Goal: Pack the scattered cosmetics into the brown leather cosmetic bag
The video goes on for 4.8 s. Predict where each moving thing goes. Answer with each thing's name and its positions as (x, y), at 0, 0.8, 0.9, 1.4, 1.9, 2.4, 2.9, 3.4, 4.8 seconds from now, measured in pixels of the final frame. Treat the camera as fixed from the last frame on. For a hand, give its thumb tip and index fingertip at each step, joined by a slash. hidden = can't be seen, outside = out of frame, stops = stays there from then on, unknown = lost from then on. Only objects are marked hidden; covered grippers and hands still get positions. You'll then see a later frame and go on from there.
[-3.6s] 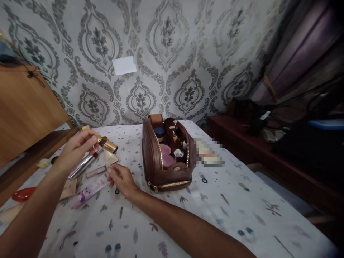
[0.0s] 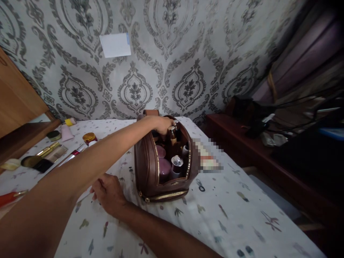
beige foundation bottle with black cap: (52, 158) (52, 158) (52, 158) (52, 158) (52, 158) (52, 158) (50, 157) (52, 156) (81, 177)
right hand: (93, 181)/(92, 190) (93, 182)/(92, 191) (93, 181)/(92, 191) (92, 179)/(91, 187) (89, 179)/(87, 186) (88, 180)/(86, 185) (87, 181)/(86, 186) (87, 181)/(86, 187) (76, 192)/(87, 189)

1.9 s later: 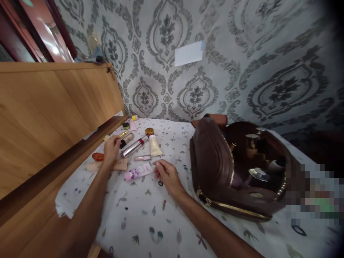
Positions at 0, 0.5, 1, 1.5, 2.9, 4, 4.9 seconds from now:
beige foundation bottle with black cap: (126, 140) (126, 140) (126, 140) (126, 140) (150, 158) (153, 161) (154, 162)
right hand: (156, 163)/(152, 167) (155, 163)/(151, 166) (155, 163)/(152, 167) (155, 163)/(152, 168) (150, 168)/(154, 169) (151, 165)/(155, 169) (161, 156)/(156, 165)

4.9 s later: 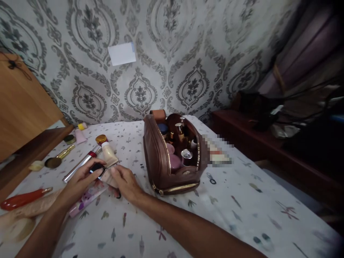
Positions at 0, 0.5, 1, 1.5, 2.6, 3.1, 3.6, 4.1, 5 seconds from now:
beige foundation bottle with black cap: (105, 174) (104, 176) (101, 172) (122, 106) (169, 114) (172, 113) (167, 117) (165, 118) (162, 117)
left hand: (105, 168)/(105, 163) (103, 176)/(103, 161) (106, 169)/(105, 162) (124, 104)/(118, 100) (170, 114)/(171, 109) (172, 115)/(174, 109) (175, 112)/(167, 113) (168, 115)/(166, 113) (163, 114)/(163, 110)
right hand: (110, 166)/(108, 177) (111, 165)/(108, 172) (105, 174)/(109, 167) (123, 155)/(115, 164) (121, 157)/(113, 168) (120, 157)/(112, 168) (120, 157)/(112, 169) (118, 157)/(112, 169) (117, 157)/(111, 169)

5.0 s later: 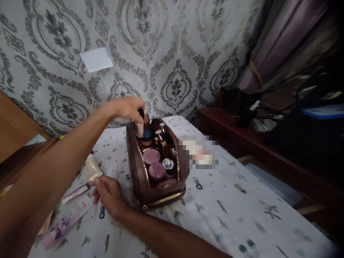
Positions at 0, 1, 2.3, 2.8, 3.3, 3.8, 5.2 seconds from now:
beige foundation bottle with black cap: (140, 125) hidden (152, 129) hidden hidden hidden hidden
left hand: (140, 122)/(141, 118) (139, 144)/(138, 134) (151, 127)/(153, 120) (151, 134)/(154, 127) (153, 133)/(154, 129) (154, 135)/(157, 131) unknown

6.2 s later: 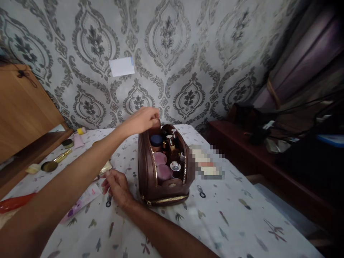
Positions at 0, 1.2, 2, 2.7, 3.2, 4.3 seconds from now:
slim shiny gold cosmetic tube: (63, 156) (63, 156) (61, 153) (84, 155) (76, 152) (112, 168)
cream squeeze tube with white cap: (105, 168) (105, 168) (105, 168) (105, 168) (105, 168) (103, 161)
right hand: (106, 169)/(101, 179) (101, 171)/(100, 178) (99, 172)/(99, 179) (95, 187)/(93, 180) (96, 182)/(96, 180) (107, 168)/(109, 171)

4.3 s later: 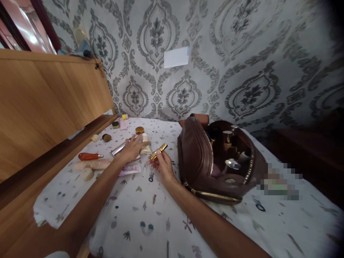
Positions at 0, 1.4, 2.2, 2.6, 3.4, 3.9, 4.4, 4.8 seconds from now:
slim shiny gold cosmetic tube: (159, 151) (147, 155) (145, 159) stops
left hand: (138, 148)/(149, 143) (145, 147)/(148, 147) (144, 149)/(141, 153) (145, 151)/(145, 151) (144, 154)/(145, 150) (143, 154)/(145, 149) (143, 155)/(145, 151) (144, 153)/(142, 154)
right hand: (157, 149)/(154, 154) (144, 159)/(150, 165) stops

